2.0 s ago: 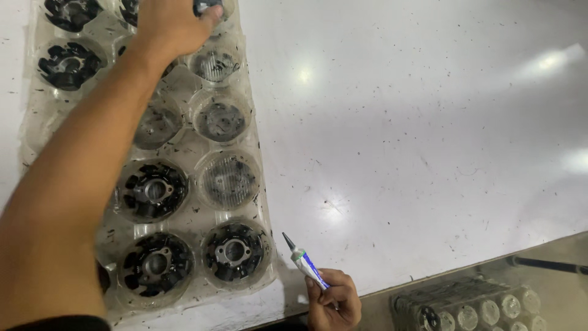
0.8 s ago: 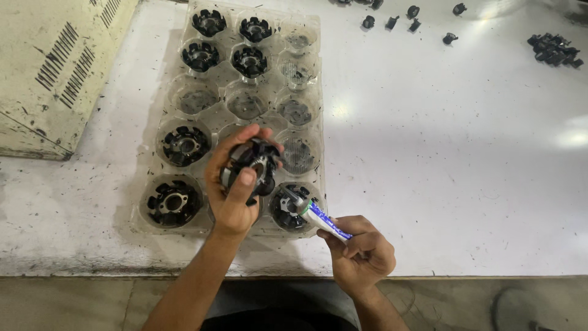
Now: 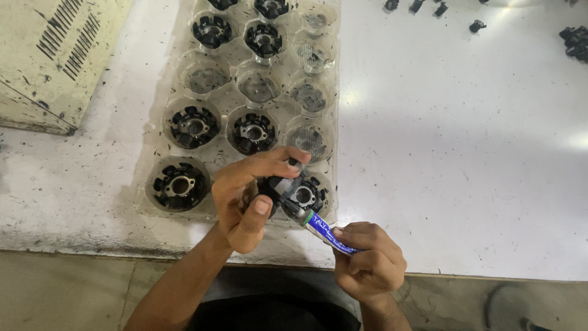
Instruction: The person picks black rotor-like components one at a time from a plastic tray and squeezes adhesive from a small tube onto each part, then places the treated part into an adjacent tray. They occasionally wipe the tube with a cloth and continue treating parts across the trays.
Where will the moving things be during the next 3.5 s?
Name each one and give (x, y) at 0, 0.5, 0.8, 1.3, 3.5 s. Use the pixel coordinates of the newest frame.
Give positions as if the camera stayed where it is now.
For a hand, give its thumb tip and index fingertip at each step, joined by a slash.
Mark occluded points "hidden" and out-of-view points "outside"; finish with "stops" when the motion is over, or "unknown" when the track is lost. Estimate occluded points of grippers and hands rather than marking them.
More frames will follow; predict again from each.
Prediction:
white and blue adhesive tube: (323, 231) (329, 235) (330, 232) (344, 230) (387, 221)
black rotor-like component: (277, 188) (280, 188) (277, 186) (282, 180) (354, 13)
left hand: (266, 198)/(287, 171) (267, 189)/(289, 167) (248, 181)/(275, 163) (243, 165)/(276, 146) unknown
right hand: (332, 235)/(356, 263) (336, 237)/(361, 268) (336, 235)/(361, 265) (344, 230)/(367, 257) (391, 230)/(403, 251)

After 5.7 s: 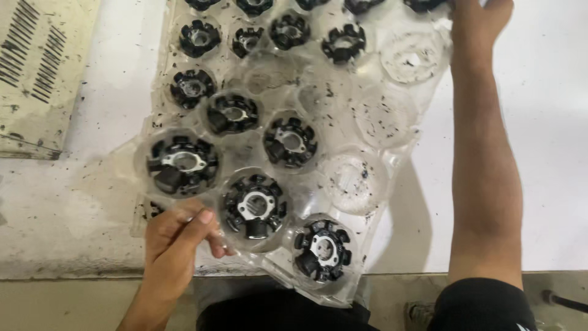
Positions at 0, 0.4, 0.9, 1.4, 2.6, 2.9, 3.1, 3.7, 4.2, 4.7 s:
white and blue adhesive tube: hidden hidden outside (415, 109) outside (4, 192) outside (92, 193) (71, 215) (64, 219)
black rotor-like component: (424, 4) (587, 146) outside hidden hidden hidden hidden hidden hidden hidden
clear plastic tray partly filled with components: (308, 115) (461, 167) (502, 172) (332, 217) stops
left hand: (206, 216)/(217, 228) (353, 183)/(346, 197) (398, 147)/(378, 157) (101, 156)/(97, 146) outside outside outside outside outside outside
right hand: outside/(479, 5) outside outside (416, 116)/(403, 105) outside (4, 212)/(3, 193) (21, 219)/(19, 191) (120, 186)/(118, 190) (109, 237)/(125, 227) (95, 228)/(112, 237)

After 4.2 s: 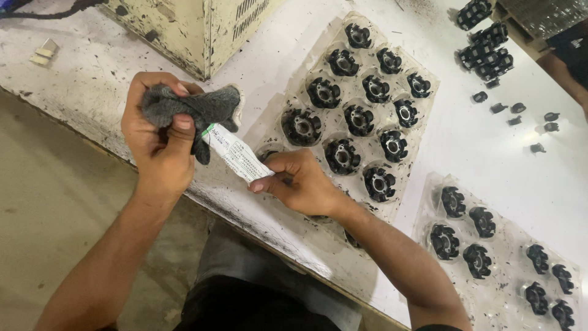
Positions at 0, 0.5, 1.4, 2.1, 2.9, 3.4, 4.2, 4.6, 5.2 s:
white and blue adhesive tube: (233, 152) (237, 153) (255, 167) (249, 167) (261, 169) (268, 176) (280, 185) (281, 186) (293, 221)
dark gray cloth glove: (191, 110) (197, 110) (237, 129) (227, 129) (240, 134) (258, 138) (277, 147) (276, 145) (293, 155)
left hand: (191, 116)/(180, 99) (194, 113)/(188, 98) (226, 134)/(220, 116) (212, 135)/(207, 116) (233, 138)/(223, 121) (247, 140)/(238, 125) (266, 142)/(257, 128) (259, 135)/(255, 124) (262, 132)/(276, 127)
right hand: (252, 187)/(262, 185) (262, 174)/(254, 188) (266, 204)/(262, 203) (262, 195)/(258, 203) (267, 194)/(263, 196) (268, 197)/(263, 199) (275, 215)/(279, 215) (283, 214)/(278, 223) (301, 280)/(302, 272)

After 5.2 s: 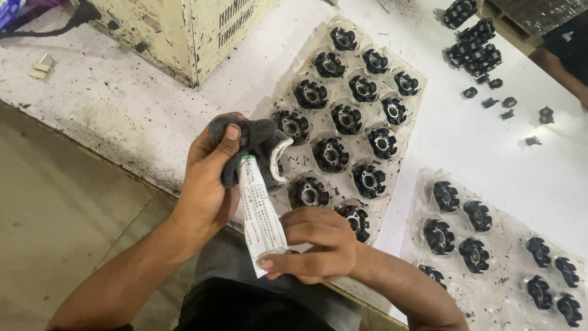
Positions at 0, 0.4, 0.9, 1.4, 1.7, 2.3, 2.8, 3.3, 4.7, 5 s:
white and blue adhesive tube: (260, 211) (257, 200) (252, 199) (253, 230) (240, 230) (278, 199) (284, 205) (287, 209) (360, 192) (385, 200)
dark gray cloth glove: (250, 144) (241, 138) (224, 143) (246, 165) (224, 172) (245, 177) (256, 205) (255, 201) (142, 65) (142, 65)
left hand: (231, 128)/(246, 123) (224, 127)/(231, 116) (211, 134)/(214, 125) (228, 151)/(242, 147) (203, 165)/(213, 152) (246, 184)/(224, 168) (254, 210)/(242, 199) (250, 198)/(245, 191) (272, 191)/(262, 172) (271, 187)/(275, 184)
right hand: (270, 269)/(267, 260) (277, 249)/(280, 246) (272, 237)/(282, 230) (257, 287)/(240, 268) (247, 298)/(239, 259) (288, 210)/(296, 198) (290, 215)/(292, 197) (295, 211)/(284, 202) (375, 203)/(366, 188) (393, 217)/(388, 197)

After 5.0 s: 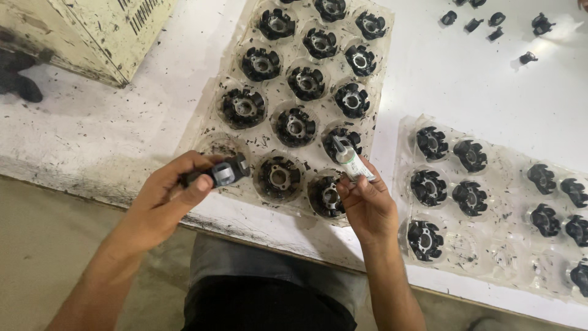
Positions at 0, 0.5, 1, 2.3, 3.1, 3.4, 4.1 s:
white and blue adhesive tube: (354, 164) (339, 195) (356, 152) (349, 172) (351, 175) (353, 185) (349, 183)
black rotor-like component: (218, 172) (236, 158) (283, 106) (301, 119) (285, 131) (286, 140) (289, 141)
left hand: (210, 181)/(220, 174) (198, 159)/(233, 120) (266, 81)/(293, 69) (295, 117)/(313, 97) (247, 113)/(279, 92) (250, 124)/(281, 108) (255, 121)/(286, 114)
right hand: (365, 180)/(358, 159) (352, 209)/(358, 187) (359, 167)/(376, 152) (352, 180)/(369, 175) (356, 185)/(373, 181) (357, 193)/(375, 191) (354, 190)/(371, 188)

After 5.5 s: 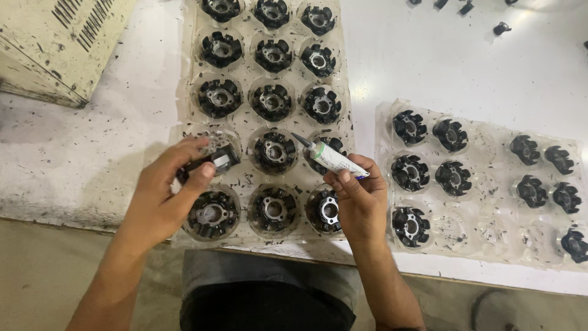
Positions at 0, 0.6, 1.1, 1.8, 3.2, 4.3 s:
white and blue adhesive tube: (334, 160) (319, 170) (312, 208) (314, 217) (316, 212) (380, 139)
black rotor-like component: (211, 162) (222, 166) (237, 175) (238, 184) (234, 176) (222, 151)
left hand: (210, 175)/(212, 169) (228, 197)/(187, 134) (208, 174)/(237, 142) (241, 188)/(258, 155) (193, 164)/(227, 144) (228, 145)/(231, 134)
right hand: (347, 174)/(352, 158) (333, 181)/(336, 166) (318, 220)/(336, 211) (315, 225)/(334, 226) (316, 220)/(337, 220) (392, 151)/(401, 139)

